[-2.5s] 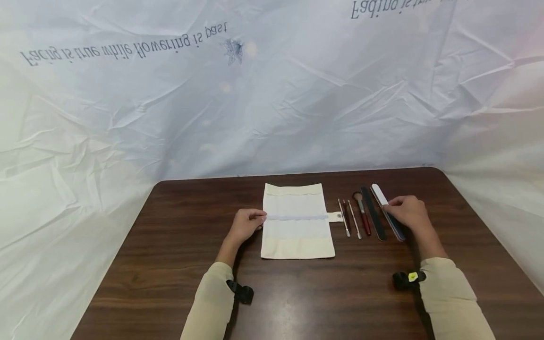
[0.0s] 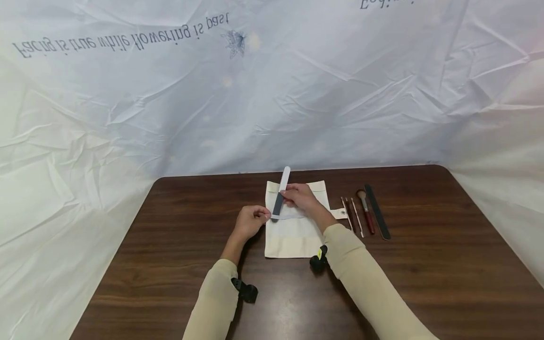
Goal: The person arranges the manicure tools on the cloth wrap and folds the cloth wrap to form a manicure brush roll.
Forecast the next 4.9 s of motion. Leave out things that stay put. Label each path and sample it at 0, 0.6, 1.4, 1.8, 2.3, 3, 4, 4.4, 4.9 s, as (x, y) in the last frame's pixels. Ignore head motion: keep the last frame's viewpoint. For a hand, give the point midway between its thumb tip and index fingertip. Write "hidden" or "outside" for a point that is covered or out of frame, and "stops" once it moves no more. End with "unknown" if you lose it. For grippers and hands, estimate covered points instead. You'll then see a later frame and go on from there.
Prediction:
white and gray nail buffer: (280, 194) (276, 206) (275, 214) stops
black nail file: (377, 212) (377, 212) (377, 212) (377, 212) (377, 212) (377, 210) (380, 205) (343, 186) (298, 190)
left hand: (271, 217) (271, 217) (272, 217) (272, 217) (270, 217) (286, 219) stops
right hand: (283, 191) (278, 199) (278, 197) (279, 207) (297, 197) (379, 201) (378, 195) (346, 179) (302, 183)

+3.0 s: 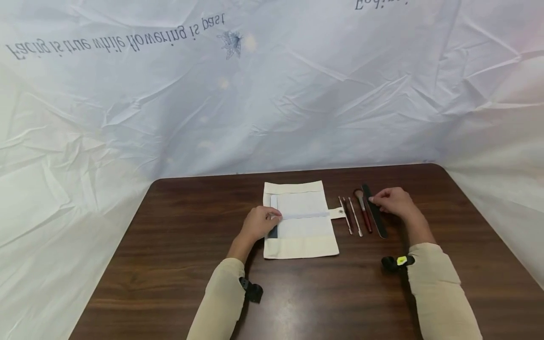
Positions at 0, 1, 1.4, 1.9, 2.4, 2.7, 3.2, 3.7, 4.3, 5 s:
black nail file: (374, 210) (377, 205) (340, 186) (295, 190) (295, 189) (291, 193) (286, 211) stops
right hand: (376, 200) (375, 194) (343, 178) (299, 183) (300, 182) (295, 186) (288, 203) (287, 198) (288, 192) (288, 202)

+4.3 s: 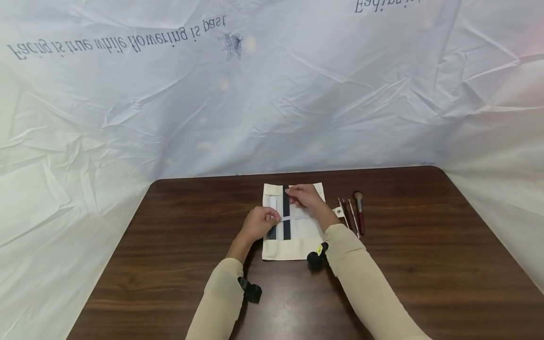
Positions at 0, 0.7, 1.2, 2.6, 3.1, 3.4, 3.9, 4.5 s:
red-handled dusting brush: (360, 212) (360, 212) (360, 212) (361, 211) (352, 195) (332, 189) (305, 193) (299, 200)
left hand: (281, 221) (281, 220) (283, 219) (295, 220) stops
right hand: (287, 193) (288, 203) (304, 192) (363, 202) (357, 180) (336, 175) (311, 181) (304, 187)

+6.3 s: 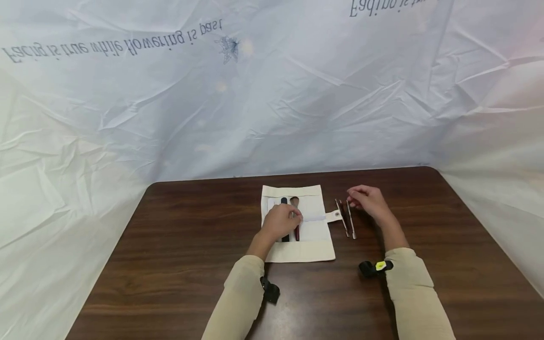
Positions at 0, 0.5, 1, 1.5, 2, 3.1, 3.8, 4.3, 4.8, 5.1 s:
steel cuticle pusher: (351, 220) (351, 219) (355, 217) (347, 200) (316, 192) (304, 211) (305, 220) stops
right hand: (352, 192) (353, 208) (359, 206) (344, 187) (314, 178) (305, 197) (306, 210) (324, 194) (346, 204) (345, 208)

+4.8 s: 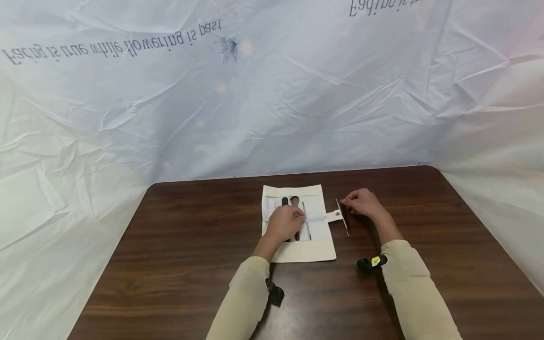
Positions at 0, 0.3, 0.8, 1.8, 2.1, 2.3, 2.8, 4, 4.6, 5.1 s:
slim red cuticle trimmer: (345, 215) (346, 212) (348, 212) (315, 196) (312, 204) (313, 209) (315, 220) (320, 215) stops
steel cuticle pusher: (343, 217) (343, 217) (343, 217) (343, 217) (343, 217) (343, 217) (343, 217) (344, 218) (348, 214) (327, 189)
left hand: (308, 219) (314, 220) (313, 221) (313, 221) (313, 222) (313, 221) (313, 222) (323, 222) stops
right hand: (347, 204) (345, 208) (346, 205) (316, 180) (312, 189) (313, 195) (315, 208) (342, 207) (346, 202) (326, 175)

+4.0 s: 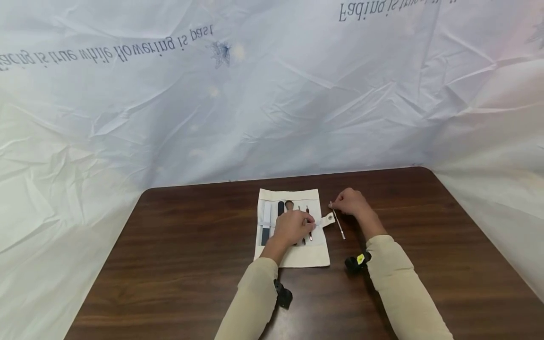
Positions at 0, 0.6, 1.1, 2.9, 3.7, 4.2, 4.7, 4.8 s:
cream cloth wrap: (292, 228) (291, 229) (291, 228) (292, 230) (298, 232) (301, 219) stops
steel cuticle pusher: (337, 221) (342, 216) (320, 192) (294, 196) stops
left hand: (318, 225) (315, 225) (315, 225) (289, 209) (258, 217) (266, 254) (259, 237) (259, 238)
right hand: (337, 209) (340, 204) (321, 177) (327, 210) (345, 244) (330, 190) (336, 202) (335, 219)

